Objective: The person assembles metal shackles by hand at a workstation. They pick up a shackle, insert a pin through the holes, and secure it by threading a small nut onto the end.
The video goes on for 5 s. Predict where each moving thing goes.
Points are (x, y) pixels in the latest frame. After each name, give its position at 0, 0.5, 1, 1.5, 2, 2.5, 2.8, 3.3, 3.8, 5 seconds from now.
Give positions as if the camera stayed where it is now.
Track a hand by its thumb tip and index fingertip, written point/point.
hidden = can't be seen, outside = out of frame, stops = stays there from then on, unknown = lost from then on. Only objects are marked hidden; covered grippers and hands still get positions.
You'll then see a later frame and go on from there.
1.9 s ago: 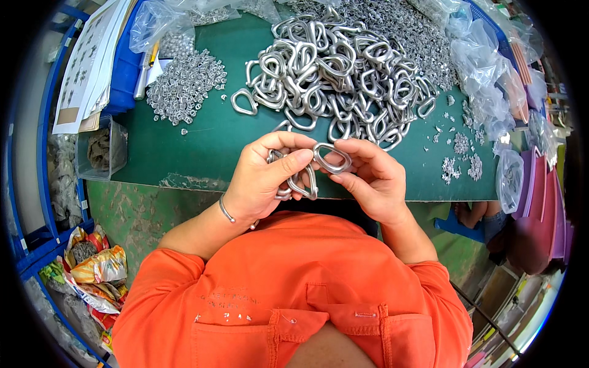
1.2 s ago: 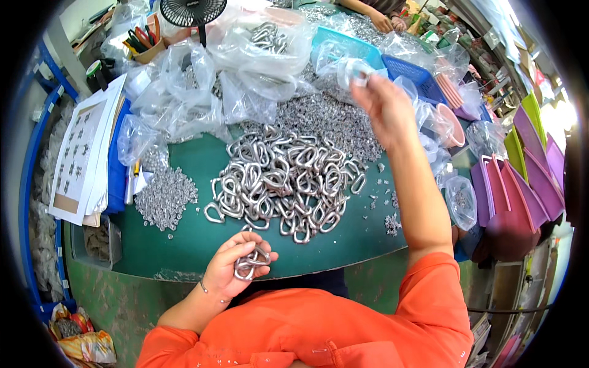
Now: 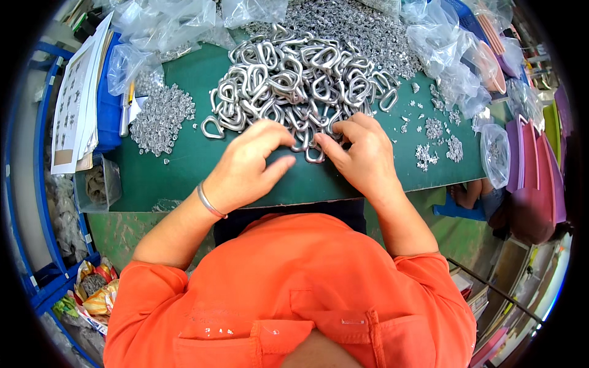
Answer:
steel shackle: (315, 149) (310, 151) (316, 156) (310, 168) (284, 161) (283, 174) (276, 172) (277, 174) (272, 182) (271, 166)
steel shackle: hidden hidden hidden hidden (334, 138) (316, 167) (317, 170) (319, 163) (274, 188) (274, 167)
left hand: (285, 152)/(288, 137) (294, 144)/(300, 135) (293, 155)/(297, 141) (299, 174)/(301, 146) (276, 153)/(281, 153) (295, 156)/(303, 149) (295, 163)/(301, 153) (293, 162)/(300, 149) (287, 159)/(292, 162) (294, 160)/(297, 155)
right hand: (328, 137)/(339, 133) (323, 165)/(324, 154) (334, 169)/(328, 141) (330, 166)/(320, 184) (343, 146)/(343, 135) (325, 177)/(327, 162) (324, 184)/(338, 152) (330, 179)/(345, 150) (336, 161)/(344, 140) (323, 173)/(335, 141)

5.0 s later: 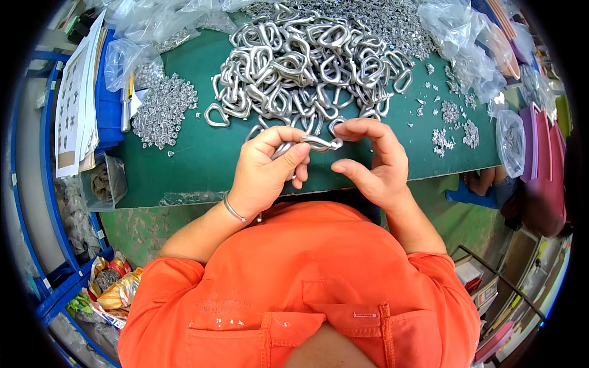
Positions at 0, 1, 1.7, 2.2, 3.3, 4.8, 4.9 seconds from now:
steel shackle: (281, 154) (291, 179) (288, 174) (289, 180) hidden hidden hidden
steel shackle: (284, 155) (294, 185) (290, 179) (292, 182) hidden hidden hidden
steel shackle: (320, 143) (296, 187) (292, 179) (295, 178) hidden hidden hidden
steel shackle: (338, 127) (343, 128) (328, 159) (310, 167) hidden hidden hidden
steel shackle: hidden hidden (365, 127) (365, 127) (364, 136) (289, 162) (287, 158)
left hand: (305, 148)/(308, 142) (311, 159)/(316, 170) (309, 151)/(315, 159) (298, 139)/(322, 146) outside (307, 138)/(314, 133) (308, 139)/(313, 132)
right hand: (337, 161)/(349, 126) (355, 143)/(359, 130) (349, 163)/(351, 164) (336, 177)/(338, 170) (381, 136)/(376, 126) (348, 149)/(339, 132) (353, 147)/(341, 128)

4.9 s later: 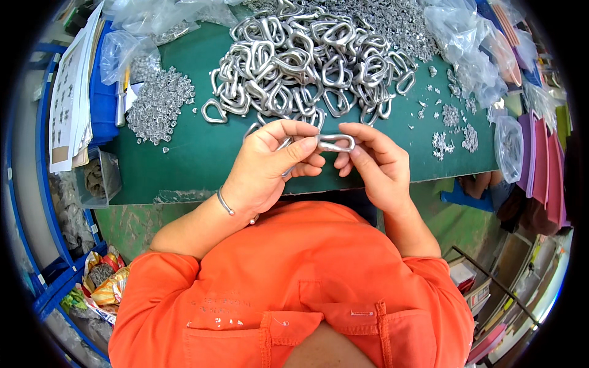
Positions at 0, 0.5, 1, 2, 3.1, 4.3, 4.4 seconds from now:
steel shackle: (286, 158) (291, 164) (291, 168) (288, 167) (275, 174) (284, 179) (280, 179)
steel shackle: (335, 143) (332, 156) (326, 146) (296, 161) (280, 172) (287, 176) (285, 176)
steel shackle: hidden hidden hidden (329, 144) (285, 169) (291, 172) (289, 174)
steel shackle: hidden hidden hidden hidden (343, 129) (311, 157) (297, 165)
left hand: (309, 139)/(314, 131) (313, 146)/(320, 138) (311, 141)/(321, 138) (303, 135)/(308, 134) (290, 144)/(296, 142) (291, 139)/(306, 137) (283, 133)/(305, 138)
right hand: (353, 148)/(342, 128) (345, 149)/(332, 144) (338, 162)/(343, 149) (340, 161)/(346, 146) (356, 127)/(357, 122) (338, 175)/(342, 177) (332, 172)/(335, 169)

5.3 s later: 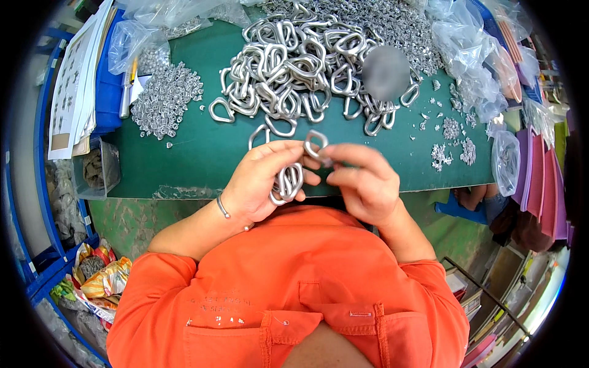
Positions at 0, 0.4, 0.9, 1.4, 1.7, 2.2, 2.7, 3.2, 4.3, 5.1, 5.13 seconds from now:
steel shackle: (283, 186) (271, 163) hidden hidden hidden hidden hidden hidden hidden hidden hidden
steel shackle: (287, 184) (275, 159) hidden hidden hidden hidden hidden hidden hidden hidden hidden
steel shackle: (291, 182) (279, 157) hidden hidden hidden hidden hidden hidden hidden hidden hidden
steel shackle: (294, 179) (283, 153) hidden hidden hidden hidden hidden hidden hidden hidden hidden
steel shackle: (317, 146) (296, 130) hidden hidden hidden hidden hidden hidden hidden hidden hidden
steel shackle: hidden hidden (358, 140) (354, 143) (336, 145) (262, 167) (270, 182) (277, 182) (278, 179) stops
steel shackle: hidden hidden hidden hidden (314, 111) (314, 111) (321, 114) (290, 160) (279, 182) stops
steel shackle: hidden hidden hidden hidden hidden hidden hidden hidden (314, 155) (279, 182) (280, 181)
left hand: (293, 143)/(312, 149) (271, 111)/(304, 110) unknown
right hand: (339, 174)/(335, 176) (338, 120)/(331, 106) (356, 139)/(357, 131) (354, 147)/(372, 124) (350, 162)/(370, 138) (318, 133)/(328, 117) (328, 127)/(333, 121) (320, 188)/(312, 180) (336, 156)/(331, 150) (329, 125)/(333, 117) (332, 127)/(335, 120)

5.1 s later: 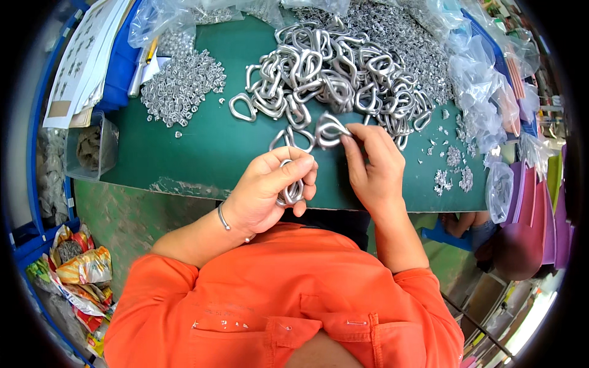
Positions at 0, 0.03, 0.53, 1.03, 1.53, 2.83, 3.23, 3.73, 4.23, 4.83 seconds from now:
steel shackle: (289, 186) (290, 184) (299, 193) (298, 187) (296, 189) (299, 195) (296, 183) (286, 174) outside hidden
steel shackle: (292, 188) (293, 186) (303, 193) (302, 189) (300, 189) (304, 195) (301, 184) (291, 175) outside hidden
steel shackle: (294, 190) (295, 188) (304, 194) (302, 191) (300, 190) (303, 197) (301, 187) (293, 177) outside hidden
steel shackle: (334, 128) (335, 132) (351, 146) (335, 158) (339, 162) (337, 176) (334, 175) outside hidden hidden
steel shackle: (328, 135) (329, 139) (346, 149) (351, 145) stops
left hand: (301, 154)/(311, 166) (301, 152)/(312, 166) (309, 154)/(325, 174) (315, 163)/(322, 169) (311, 155)/(321, 157) (317, 162)/(323, 170) (320, 171)/(318, 161) (297, 141)/(306, 144) outside outside
right hand: (348, 139)/(353, 132) (350, 142)/(355, 134) (365, 159)/(370, 148) (346, 181)/(363, 154) (354, 177)/(373, 156) (353, 173)/(356, 163) (355, 176)/(353, 163) outside (434, 130)/(433, 122) (370, 159)/(375, 148)

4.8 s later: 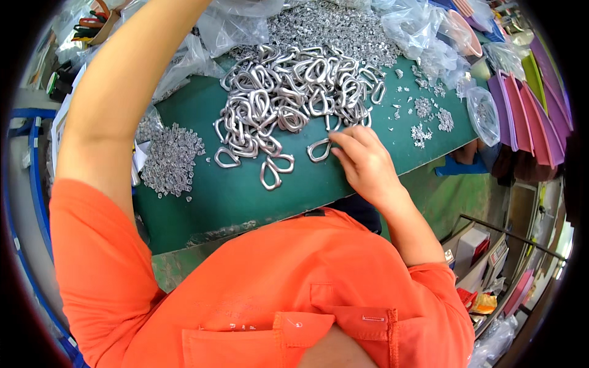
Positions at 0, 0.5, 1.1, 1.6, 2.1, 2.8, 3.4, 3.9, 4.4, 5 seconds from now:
steel shackle: (319, 150) (323, 167) (301, 175) (278, 198) (252, 189) (257, 197) (248, 191) (243, 194) (240, 192) (254, 195)
steel shackle: (281, 163) (281, 163) (281, 163) (281, 163) (287, 170) (271, 176) (253, 192) (250, 189) (247, 189) (260, 190)
steel shackle: (270, 175) (270, 175) (270, 175) (270, 175) (270, 175) (274, 170) (277, 167) (288, 170) (290, 170) (278, 165)
left hand: outside (302, 165)/(304, 164) (286, 170)/(289, 153) (246, 176)/(277, 173) (266, 180)/(270, 184) (257, 168)/(270, 167) (256, 172)/(269, 173) (271, 182)/(271, 168) (269, 180)/(269, 171) (257, 172)/(268, 161)
right hand: (341, 152)/(340, 142) (337, 161)/(339, 155) (320, 175)/(319, 169) (310, 157)/(302, 155) (300, 168)/(303, 161) (307, 189)/(297, 188) (291, 171)/(284, 165) (300, 157)/(294, 148) (308, 160)/(304, 151) (296, 197)/(285, 198)

